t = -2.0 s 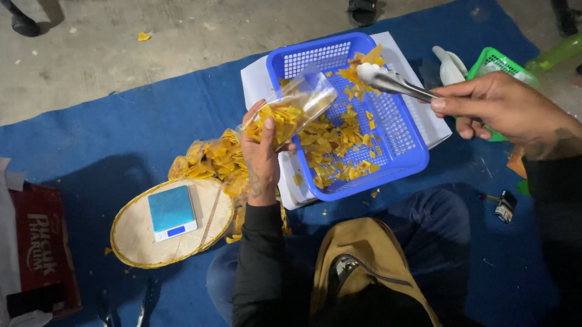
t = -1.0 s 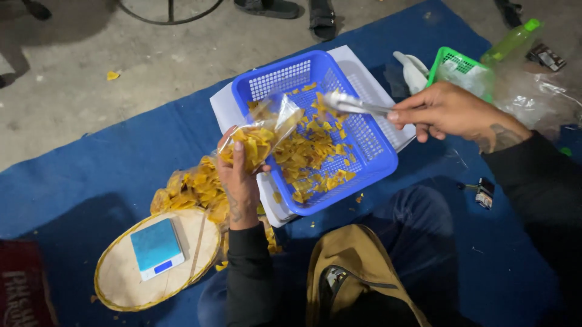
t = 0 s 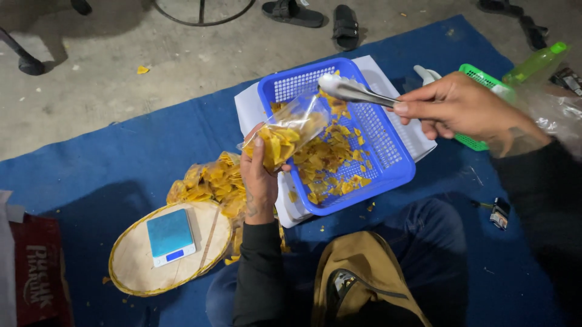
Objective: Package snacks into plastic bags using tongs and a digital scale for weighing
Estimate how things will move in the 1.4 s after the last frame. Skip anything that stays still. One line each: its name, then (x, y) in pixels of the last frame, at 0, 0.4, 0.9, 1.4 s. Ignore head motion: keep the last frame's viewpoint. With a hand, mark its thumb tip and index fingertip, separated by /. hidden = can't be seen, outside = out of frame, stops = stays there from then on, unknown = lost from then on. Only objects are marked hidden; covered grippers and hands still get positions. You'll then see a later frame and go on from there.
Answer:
metal tongs: (364, 95) (349, 110) (386, 146) (390, 167)
clear plastic bag of yellow chips: (285, 133) (282, 134) (241, 132) (209, 143)
left hand: (259, 140)/(264, 127) (257, 137)/(264, 125) (229, 148)/(234, 131) (223, 150)/(204, 150)
right hand: (401, 113)/(391, 106) (378, 132)/(373, 118) (389, 167)/(398, 140) (390, 181)/(404, 147)

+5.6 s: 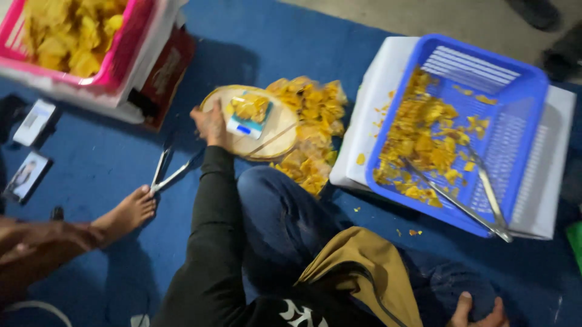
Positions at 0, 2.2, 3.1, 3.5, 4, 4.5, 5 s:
empty clear plastic bag: hidden hidden hidden hidden (573, 240) (572, 254) (571, 269)
left hand: (218, 99)/(199, 106) (381, 106)/(380, 56) (320, 76)/(331, 98) (382, 108)/(376, 99) (417, 131)/(408, 119) (460, 169)/(467, 164) (475, 184)/(485, 176)
right hand: (467, 293)/(502, 299) (485, 307)/(526, 315) (487, 307)/(520, 308) (489, 309)/(522, 311) (489, 311)/(519, 311) (479, 251)/(500, 241) (484, 243)/(490, 244)

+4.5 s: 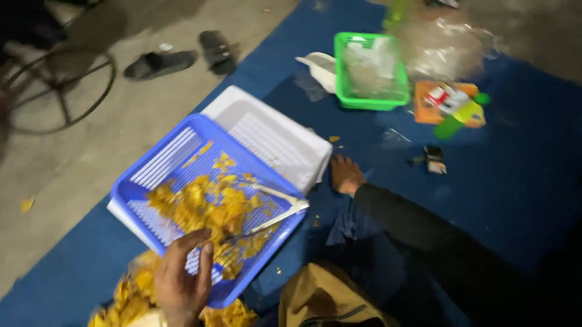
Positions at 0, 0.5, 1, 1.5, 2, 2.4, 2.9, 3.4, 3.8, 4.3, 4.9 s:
empty clear plastic bag: (333, 144) (344, 149) (352, 153) (363, 165) (363, 170) (361, 160) (368, 179) (356, 168) (350, 168) (354, 168) (351, 177)
left hand: (207, 244)/(207, 236) (220, 244)/(215, 235) (206, 250)/(205, 240) unknown
right hand: (335, 180)/(331, 161) (334, 167)/(336, 163) (360, 150)/(367, 150) (362, 167)/(368, 165) (364, 168)/(371, 170) (367, 168)/(372, 156) (362, 170)/(381, 185) (370, 169)/(376, 158) (371, 168)/(371, 158) (369, 170)/(368, 162) (366, 165)/(367, 173)

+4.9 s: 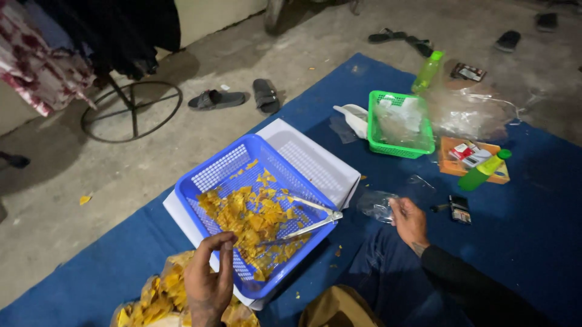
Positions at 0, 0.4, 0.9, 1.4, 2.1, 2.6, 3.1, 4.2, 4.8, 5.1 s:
empty clear plastic bag: (377, 206) (385, 191) (379, 203) (382, 196) (394, 185) (389, 186) (388, 195) (384, 198) (378, 195) (388, 195)
left hand: (227, 244)/(230, 237) (226, 241)/(227, 235) (219, 246)/(217, 238) (226, 240)/(226, 235) (231, 245)/(230, 236) stops
right hand: (391, 200)/(392, 209) (398, 206)/(393, 199) (390, 202)/(397, 220) (403, 207)/(395, 209) (396, 207)/(396, 207) (393, 207)/(385, 199) (388, 207)/(391, 205) (392, 208)/(390, 202) (392, 203)/(392, 205) (394, 204)/(392, 199)

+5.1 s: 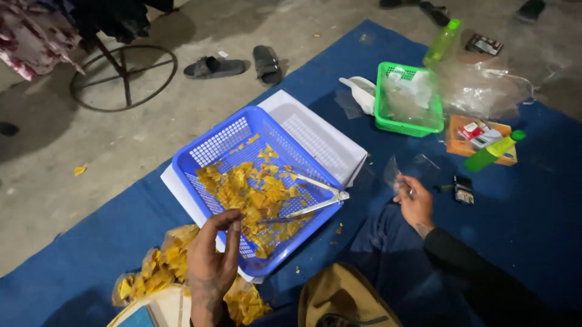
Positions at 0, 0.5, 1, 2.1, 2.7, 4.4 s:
empty clear plastic bag: (394, 174) (389, 179) (395, 174) (389, 171) (392, 167) (377, 182)
left hand: (238, 226)/(238, 215) (233, 224)/(233, 214) (232, 223)/(233, 213) (238, 222)/(239, 213) (241, 223)/(240, 213) (168, 226)/(165, 220)
right hand: (400, 184)/(398, 179) (398, 180)/(400, 186) (404, 187)/(408, 181) (401, 184)/(401, 181) (395, 187)/(403, 179) (398, 183)/(395, 194)

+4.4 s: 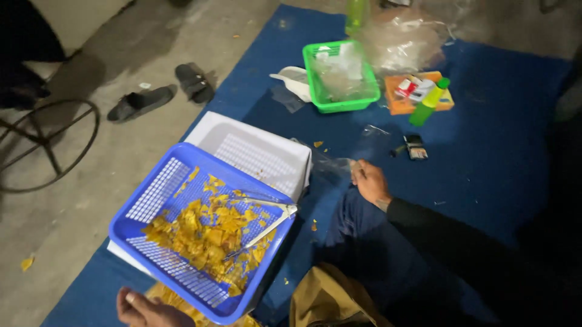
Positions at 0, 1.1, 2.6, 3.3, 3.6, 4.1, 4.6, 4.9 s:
empty clear plastic bag: (333, 167) (321, 129) (351, 165) (347, 168) (349, 176) (347, 172) (347, 168) (347, 174)
blue plastic basket of chips: (203, 231) (217, 230) (225, 237) (225, 237) (226, 238) (229, 237) stops
white paper-covered box: (215, 206) (226, 204) (225, 215) stops
left hand: (126, 299)/(124, 291) (148, 302)/(153, 275) (138, 293)/(133, 281) (171, 273)/(153, 265) (174, 272)/(158, 263) (177, 274)/(173, 266) (176, 275)/(173, 270) (175, 279)/(171, 270)
right hand: (353, 162)/(353, 173) (330, 145)/(315, 141) (360, 168)/(359, 166) (359, 175)/(356, 171) (358, 174)/(357, 170) (353, 177)/(357, 176) (352, 176)/(364, 187) (352, 179)/(364, 187)

